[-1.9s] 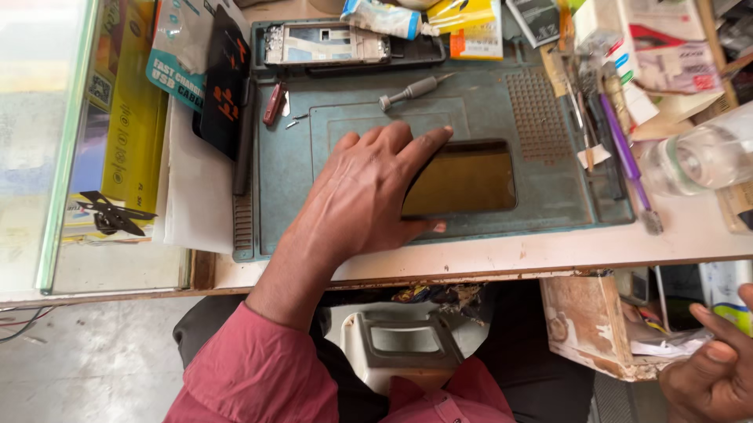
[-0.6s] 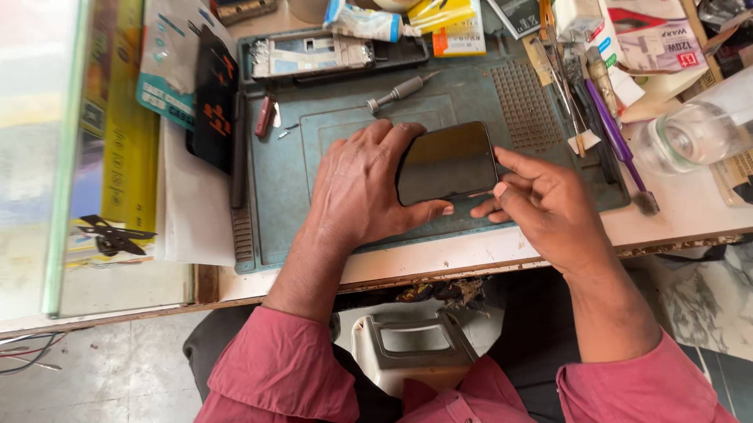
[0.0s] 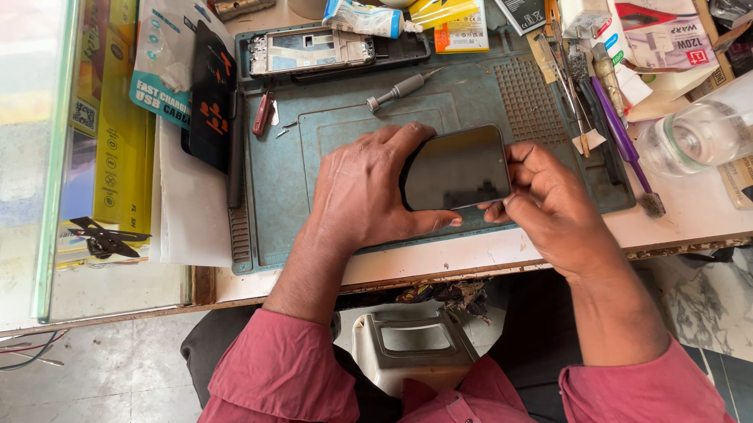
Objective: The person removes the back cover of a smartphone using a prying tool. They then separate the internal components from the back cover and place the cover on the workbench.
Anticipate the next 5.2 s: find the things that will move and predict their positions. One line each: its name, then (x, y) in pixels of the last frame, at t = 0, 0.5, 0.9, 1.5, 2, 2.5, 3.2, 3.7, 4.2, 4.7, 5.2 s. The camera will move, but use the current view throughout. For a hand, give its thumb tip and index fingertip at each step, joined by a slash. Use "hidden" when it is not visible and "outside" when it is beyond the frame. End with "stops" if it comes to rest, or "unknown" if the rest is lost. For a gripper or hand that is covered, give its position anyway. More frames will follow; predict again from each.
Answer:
pink and blue gradient smartphone: (445, 170) (438, 198) (438, 197) (441, 188) (444, 183) (442, 185) (368, 104) (352, 106) (439, 176) (441, 183) (443, 166)
translucent phone case with black rim: (445, 173) (439, 200) (441, 198) (445, 189) (451, 191) (457, 204) (438, 189) (480, 101) (535, 35) stops
left hand: (455, 222)/(426, 137) (441, 245)/(434, 160) (442, 244)/(431, 162) (451, 237)/(435, 153) (447, 231)/(436, 143) (447, 228)/(438, 146) (388, 147)/(373, 96) (368, 140)/(376, 108) (437, 226)/(425, 166) (449, 229)/(424, 158) (371, 112)/(428, 145)
right hand: (502, 194)/(492, 161) (504, 171)/(481, 158) (503, 177)/(481, 160) (505, 170)/(487, 148) (504, 165)/(495, 149) (501, 160)/(495, 157) (489, 163)/(485, 153) (545, 116)/(551, 106) (567, 75)/(586, 63) (530, 124)/(531, 88) (494, 156)/(501, 139)

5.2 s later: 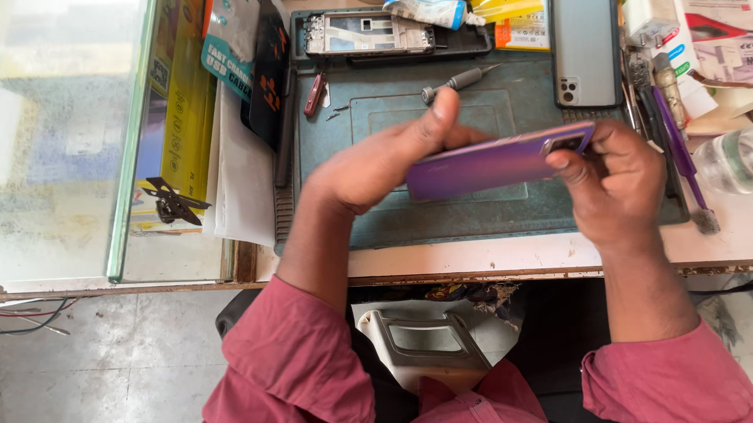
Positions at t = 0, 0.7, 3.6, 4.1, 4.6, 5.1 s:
pink and blue gradient smartphone: (499, 162) (477, 172) (500, 177) (497, 177) (504, 172) (504, 164)
left hand: (449, 100)/(485, 140) (441, 157)/(441, 132) (111, 371)/(77, 335) (448, 267)/(419, 241) (397, 162)/(381, 124) (389, 150)/(374, 121)
right hand: (549, 157)/(555, 141) (521, 184)/(530, 143) (524, 224)/(563, 137) (527, 217)/(554, 139) (537, 203)/(561, 131) (639, 140)/(649, 123)

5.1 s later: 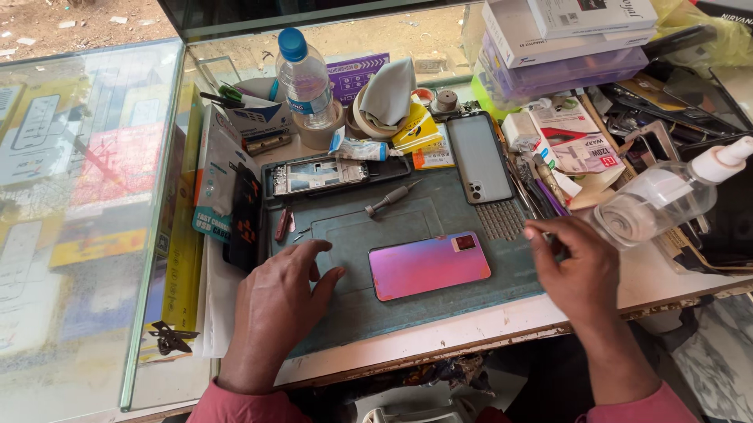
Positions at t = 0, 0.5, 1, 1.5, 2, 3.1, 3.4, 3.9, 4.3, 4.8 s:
left hand: (339, 269)/(326, 248) (416, 298)/(405, 238) (412, 298)/(394, 231) (408, 296)/(399, 242) (407, 287)/(398, 240) (405, 289)/(398, 240) (406, 290)/(401, 240) (411, 295)/(402, 240) (344, 244)/(293, 203) (296, 237)/(275, 205)
right hand: (527, 231)/(530, 219) (535, 224)/(540, 219) (507, 244)/(514, 230) (475, 275)/(485, 242) (481, 274)/(483, 244) (483, 260)/(486, 242) stops

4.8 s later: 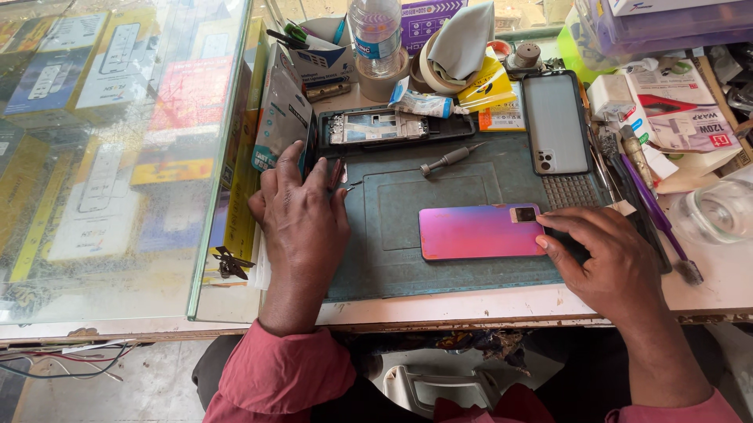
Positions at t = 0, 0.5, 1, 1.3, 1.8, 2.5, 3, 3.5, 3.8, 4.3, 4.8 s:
pink and blue gradient smartphone: (482, 231) (485, 231) (484, 231) (481, 228) (488, 231) (490, 228) (497, 222) (493, 218) stops
thin metal razor blade: (231, 262) (231, 262) (231, 262) (231, 262) (226, 261) (461, 219) (583, 197) (581, 194) (578, 189) (555, 200) (553, 199)
left hand: (344, 193)/(326, 158) (467, 271)/(460, 216) (472, 272)/(455, 230) (484, 267)/(467, 228) (480, 271)/(459, 224) (477, 246)/(461, 225) (501, 229)/(505, 226) (527, 243)/(523, 217) (525, 243)/(544, 201) (524, 242)/(539, 201) (523, 242)/(538, 204)
right hand: (540, 240)/(547, 221) (542, 238)/(549, 219) (505, 229)/(507, 210) (297, 268)/(293, 246) (229, 259)/(238, 254) (548, 173)/(566, 134) (586, 204)/(592, 195) (594, 196)/(594, 185) (585, 198)/(586, 182) (567, 201)/(553, 194) (567, 199)/(555, 192)

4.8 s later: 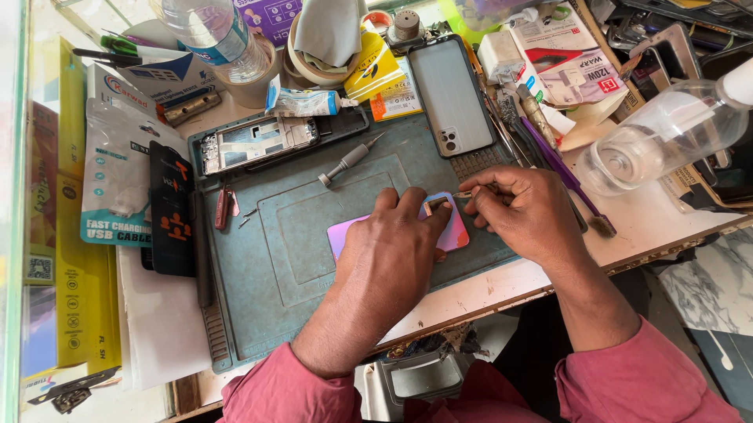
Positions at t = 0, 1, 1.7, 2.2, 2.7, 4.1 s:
thin metal razor blade: (464, 195) (471, 215) (477, 227) (478, 238) (480, 245) (470, 254)
left hand: (438, 256)/(444, 210) (440, 258)/(443, 214) (440, 260)/(443, 215) (441, 261)/(443, 215) (441, 261)/(445, 215) (417, 235)/(447, 219)
right hand: (477, 192)/(464, 186) (484, 211)/(471, 206) (488, 227)/(476, 219) (490, 238)/(483, 234) (492, 247)/(484, 236) (484, 260)/(475, 250)

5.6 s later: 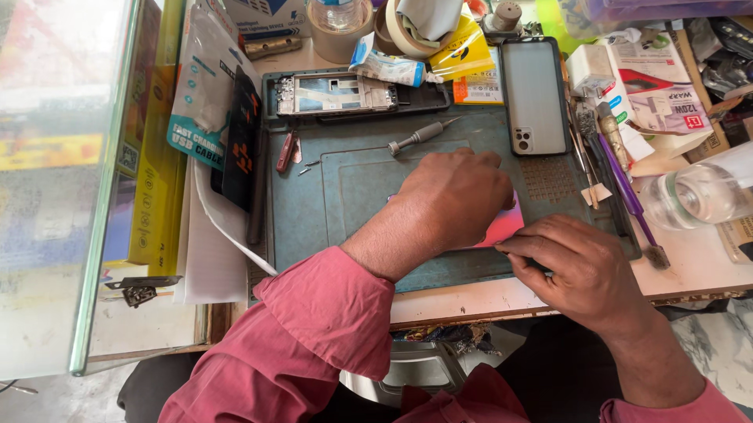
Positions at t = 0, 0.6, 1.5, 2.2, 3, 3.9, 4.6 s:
pink and blue gradient smartphone: (459, 221) (455, 222) (453, 221) (457, 219) (452, 227) (441, 222) (451, 229)
thin metal razor blade: (499, 246) (480, 245) hidden hidden (592, 207) (373, 243) (381, 247)
left hand: (482, 220)/(500, 207) (480, 229)/(499, 207) (475, 221)/(502, 205) (466, 234)/(503, 208) (499, 271)/(487, 219) (485, 299)/(486, 229) (498, 299)/(496, 237)
right hand: (510, 257)/(508, 245) (487, 258)/(490, 249) (433, 274)/(417, 255) (407, 282)/(396, 269) (566, 231)/(578, 219) (384, 231)/(375, 224) (388, 236)/(378, 231)

